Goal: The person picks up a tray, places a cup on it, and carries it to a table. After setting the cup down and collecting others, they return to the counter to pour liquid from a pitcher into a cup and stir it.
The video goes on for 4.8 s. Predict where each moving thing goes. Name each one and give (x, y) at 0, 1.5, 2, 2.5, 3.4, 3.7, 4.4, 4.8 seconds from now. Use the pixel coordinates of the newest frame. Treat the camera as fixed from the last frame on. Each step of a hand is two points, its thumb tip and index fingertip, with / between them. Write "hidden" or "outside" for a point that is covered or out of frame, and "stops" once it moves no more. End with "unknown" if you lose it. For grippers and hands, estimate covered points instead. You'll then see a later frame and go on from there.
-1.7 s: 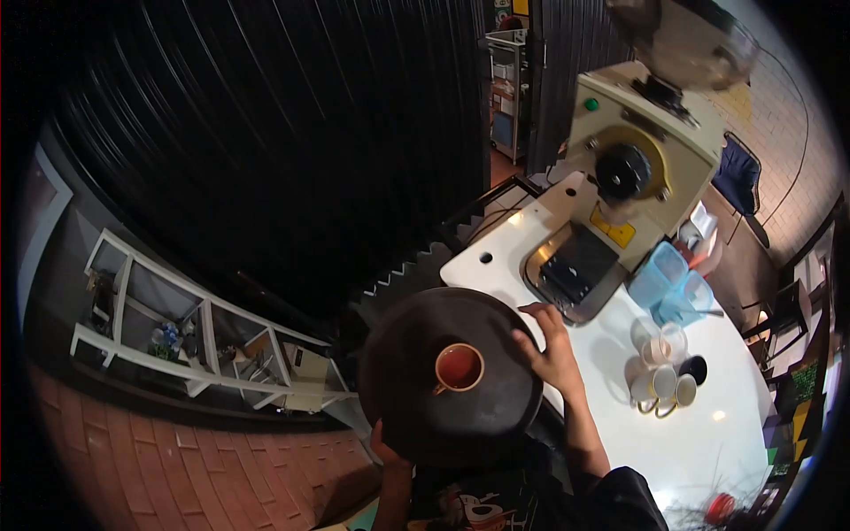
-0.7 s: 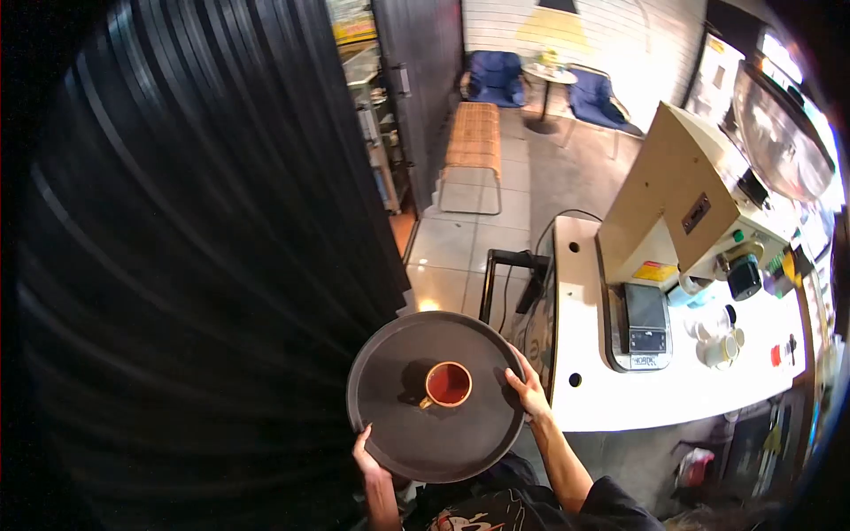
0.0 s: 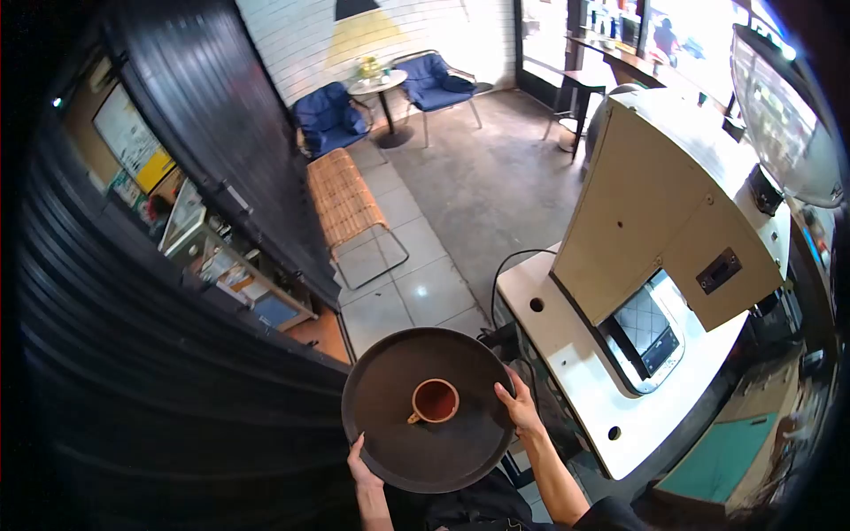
round dark serving tray: (430, 410) (440, 150) (472, 105) (509, 83) (566, 71) (592, 75) (615, 70) (612, 67)
small brown cup: (434, 401) (450, 147) (479, 104) (515, 84) (572, 72) (599, 76) (623, 70) (619, 66)
left hand: (359, 433)/(366, 422) (394, 148)/(403, 152) (435, 98)/(444, 103) (482, 73)/(489, 77) (539, 60)/(546, 65) (563, 65)/(570, 71) (588, 61)/(597, 65) (587, 64)/(593, 65)
right hand: (495, 381)/(497, 364) (489, 147)/(490, 146) (508, 106)/(516, 111) (533, 90)/(542, 95) (590, 80)/(591, 81) (618, 83)/(618, 84) (642, 79)/(643, 79) (638, 71)/(638, 71)

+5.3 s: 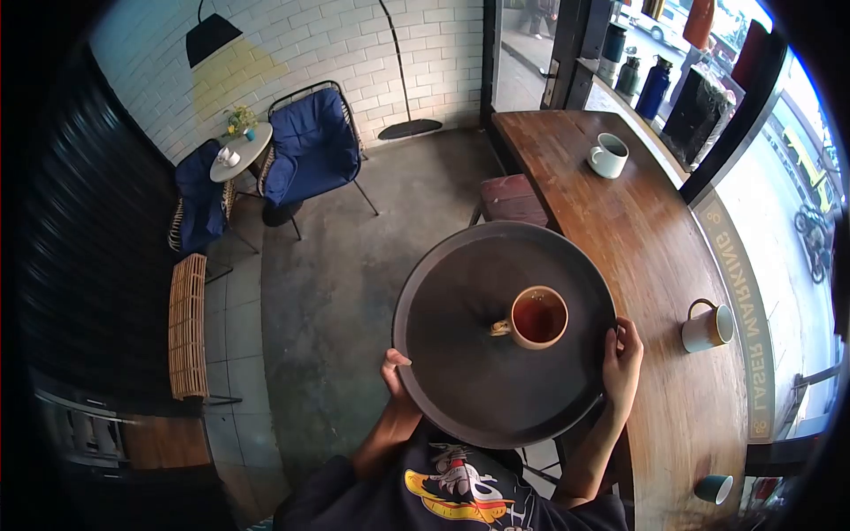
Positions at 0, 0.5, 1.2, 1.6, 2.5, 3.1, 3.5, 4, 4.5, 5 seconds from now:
round dark serving tray: (505, 335) (520, 363) (520, 370) (533, 371) (537, 379) (533, 381) (535, 379) (533, 385) (542, 408) (505, 409)
small brown cup: (538, 317) (548, 353) (554, 361) (570, 365) (643, 363) (685, 335) stops
tall white mug with brown band and handle: (708, 328) (708, 328) (697, 369) (700, 431) (701, 437) (701, 437) (701, 437) (698, 448) (681, 481) (602, 473)
left hand: (407, 366)/(422, 345) (407, 327)/(448, 320) (420, 313)/(465, 315) (441, 309)/(485, 312) (442, 323)/(487, 323) (440, 329)/(483, 329) (442, 326)/(484, 324) (439, 331)/(482, 331) (438, 354)/(471, 371) (391, 375)/(437, 372)
right hand: (613, 326)/(613, 317) (643, 390)/(651, 388) (685, 367)/(711, 367) (685, 425)/(713, 427) (618, 371)/(671, 347) (662, 335)/(705, 331) (676, 386)/(700, 407) (679, 408)/(681, 410) (668, 486)/(652, 486) (578, 495)/(559, 501)

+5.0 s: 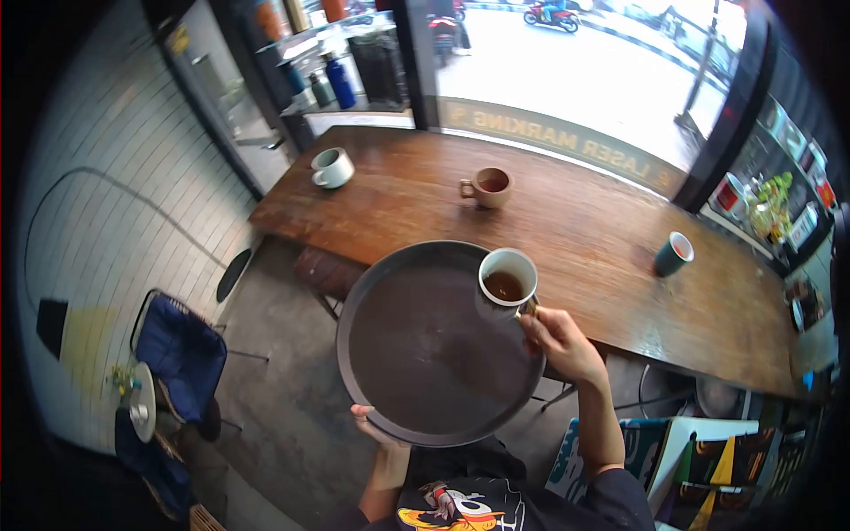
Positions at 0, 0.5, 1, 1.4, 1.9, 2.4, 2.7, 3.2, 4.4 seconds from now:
round dark serving tray: (441, 344) (326, 449) outside (271, 507) (261, 418) (261, 382) (286, 387) (331, 396) (333, 403)
tall white mug with brown band and handle: (506, 283) (290, 458) outside (233, 506) (242, 384) (298, 319) (342, 318) (377, 304) (321, 314)
left hand: (356, 400)/(378, 370) (310, 517)/(312, 495) outside outside (249, 463)/(251, 446) (233, 414)/(242, 401) (253, 417)/(264, 407) (302, 430)/(310, 421) (316, 444)/(320, 436)
right hand: (524, 314)/(527, 334) (328, 462)/(343, 467) (276, 528)/(276, 526) (256, 510)/(261, 508) (254, 397)/(265, 398) (303, 326)/(307, 339) (350, 320)/(348, 326) (382, 308)/(386, 313) (328, 318)/(335, 323)

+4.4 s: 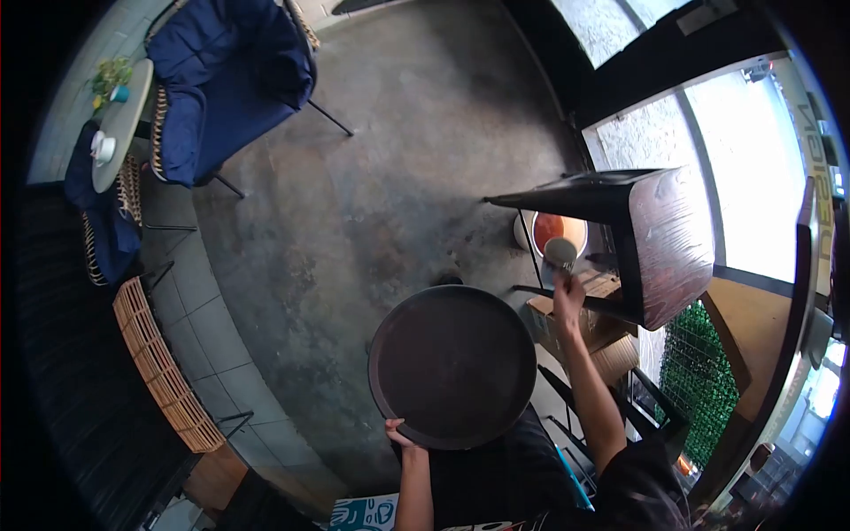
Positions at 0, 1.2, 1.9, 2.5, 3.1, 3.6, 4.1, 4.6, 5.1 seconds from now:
round dark serving tray: (453, 366) outside outside outside outside outside outside outside outside
tall white mug with brown band and handle: (559, 256) outside outside outside outside outside outside outside outside
left hand: (396, 418)/(399, 394) outside outside outside outside outside outside outside outside
right hand: (560, 269)/(559, 282) outside outside outside outside outside outside outside outside

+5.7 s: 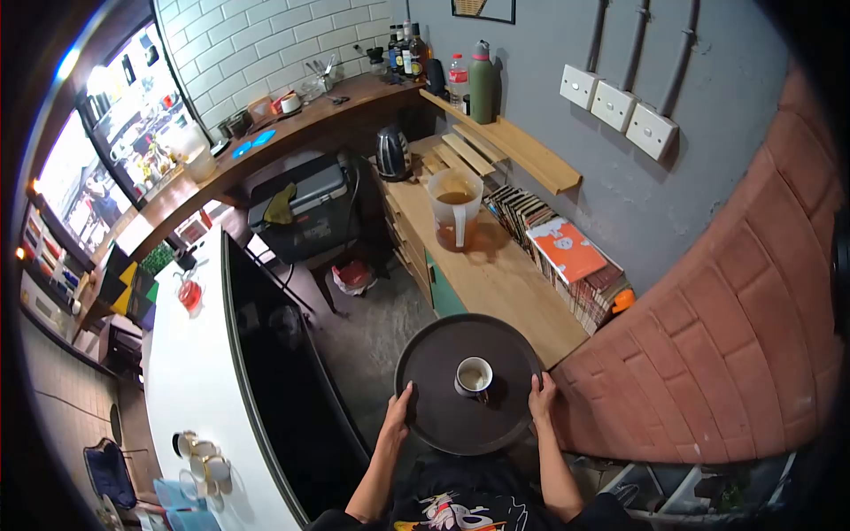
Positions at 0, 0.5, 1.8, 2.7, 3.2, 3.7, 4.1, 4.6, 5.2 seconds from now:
round dark serving tray: (470, 385) (482, 312) (495, 291) hidden hidden hidden hidden hidden hidden
tall white mug with brown band and handle: (473, 377) (489, 302) (466, 260) (178, 375) (174, 414) (168, 413) (161, 416) (164, 422) (158, 409)
left hand: (409, 378)/(416, 383) (434, 304)/(438, 317) (409, 303)/(410, 307) (216, 386)/(199, 387) (212, 423)/(201, 430) (212, 428)/(207, 435) (209, 428)/(205, 433) (211, 432)/(208, 436) (210, 446)/(204, 451)
right hand: (532, 371)/(535, 369) (536, 322)/(542, 321) (472, 288)/(475, 293) (216, 379)/(224, 383) (207, 408)/(218, 408) (201, 414)/(212, 415) (193, 414)/(203, 414) (196, 419)/(204, 422) (185, 403)/(195, 404)

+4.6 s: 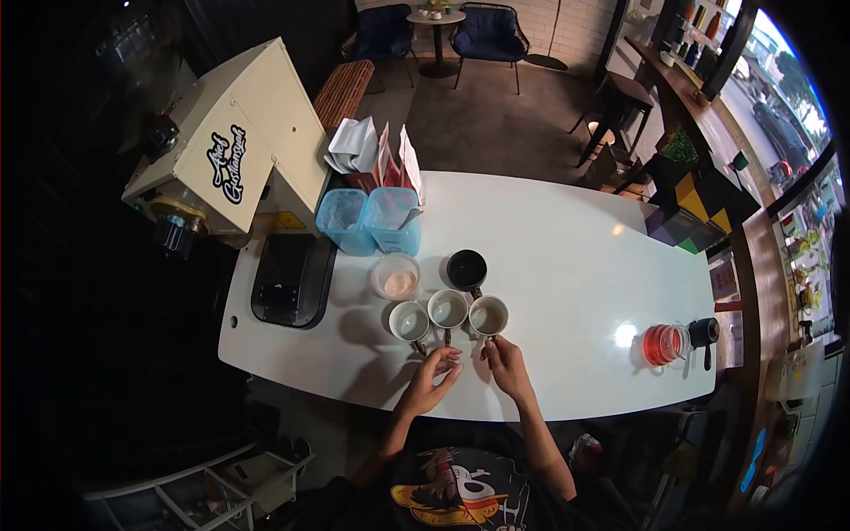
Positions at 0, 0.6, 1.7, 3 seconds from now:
tall white mug with brown band and handle: (487, 317) (516, 302) (446, 222) (474, 223)
white mug with gold handle: (409, 323) (409, 323) (409, 323) (546, 345)
white mug with gold handle: (448, 311) (448, 311) (448, 311) (565, 387)
left hand: (459, 367)/(458, 349) (435, 367)/(434, 348) (455, 354)/(447, 339) (532, 409)/(534, 397)
right hand: (490, 338)/(484, 344) (522, 319)/(517, 329) (472, 228)/(472, 228) (550, 402)/(583, 372)

